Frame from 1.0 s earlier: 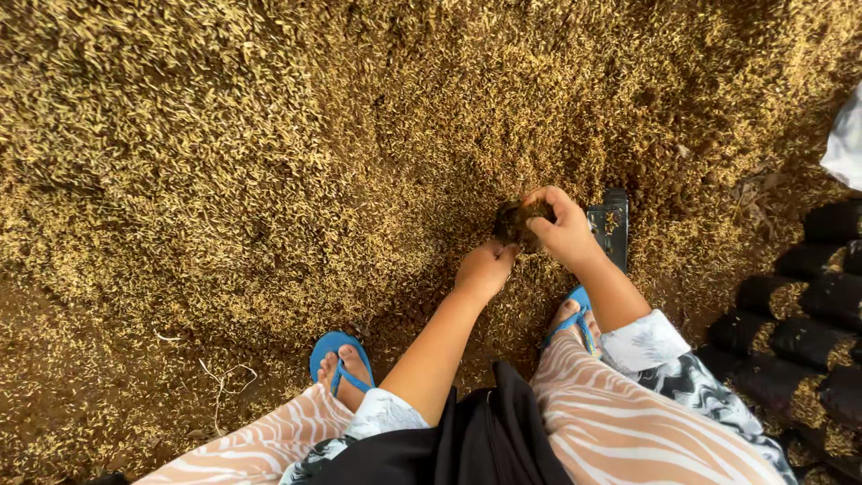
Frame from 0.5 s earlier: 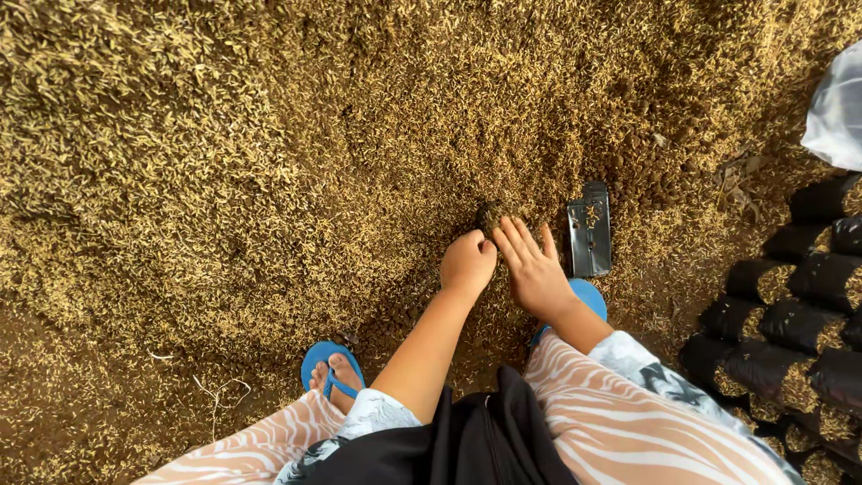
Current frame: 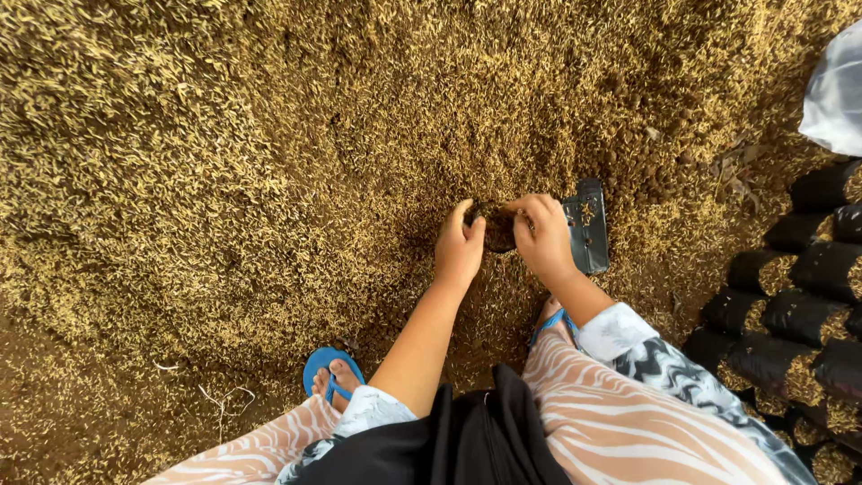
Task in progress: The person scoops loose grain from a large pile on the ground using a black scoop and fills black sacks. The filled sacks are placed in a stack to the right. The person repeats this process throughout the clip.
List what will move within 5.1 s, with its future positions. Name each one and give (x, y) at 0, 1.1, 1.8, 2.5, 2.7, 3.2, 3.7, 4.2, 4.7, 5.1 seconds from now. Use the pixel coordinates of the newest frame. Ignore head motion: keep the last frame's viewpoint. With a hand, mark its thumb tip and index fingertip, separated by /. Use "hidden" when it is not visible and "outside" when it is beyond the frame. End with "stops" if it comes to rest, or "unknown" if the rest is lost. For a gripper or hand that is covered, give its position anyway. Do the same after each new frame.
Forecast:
black planting bag filled with husk mix: (494, 228) (500, 226) (497, 227) (492, 226) (499, 227) (495, 226) (489, 225) (628, 273) (699, 391) (710, 400)
left hand: (482, 221)/(472, 205) (484, 231)/(468, 251) (481, 235)/(471, 248) (476, 233)/(468, 237) (481, 217)/(475, 211) (484, 217)/(474, 217) (453, 222)/(453, 229) (562, 225)/(565, 228) (644, 281)/(645, 287) (644, 286)/(644, 293)
right hand: (517, 221)/(508, 207) (528, 215)/(528, 208) (512, 222)/(507, 207) (505, 257)/(486, 223) (517, 221)/(514, 204) (504, 227)/(506, 207) (480, 259)/(475, 198) (569, 295)/(600, 245) (641, 391)/(687, 365) (617, 402)/(616, 364)

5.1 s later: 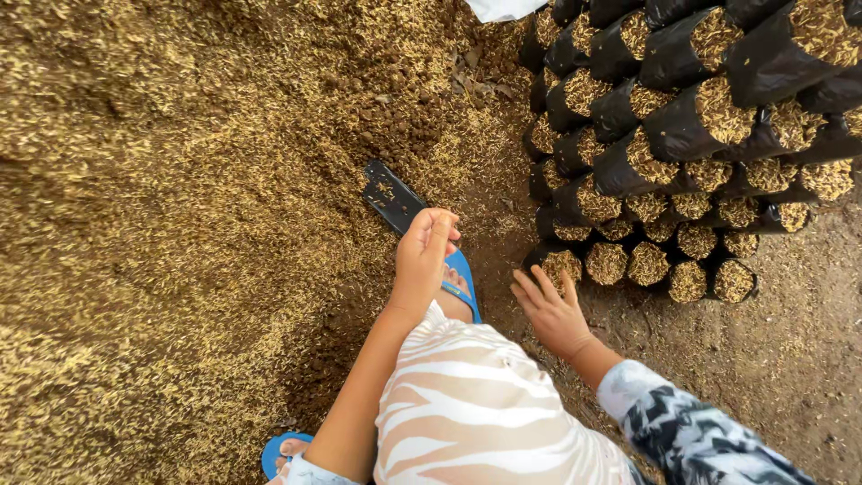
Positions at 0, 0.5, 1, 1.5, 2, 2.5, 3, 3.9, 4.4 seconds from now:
bundle of flat black plastic bags: (395, 198) (395, 198) (395, 198) (411, 188) (330, 186) (411, 206) (401, 214) stops
single empty black plastic bag: hidden hidden hidden hidden hidden hidden (419, 201) (368, 242) (341, 250)
left hand: (445, 219)/(457, 222) (389, 218)/(398, 220) (340, 231)/(344, 230) (379, 248)/(380, 249) (377, 273)/(378, 272) (385, 271)/(388, 272) (401, 259)/(402, 260) (371, 245)/(377, 247) (338, 248)/(344, 252)
right hand: (541, 307)/(517, 280) (496, 253)/(490, 229) (361, 187)/(346, 174) (414, 191)/(424, 157) (356, 196)/(356, 178) (432, 201)/(434, 176) (426, 196)/(428, 189) (373, 237)/(372, 235) (358, 239)/(359, 239)

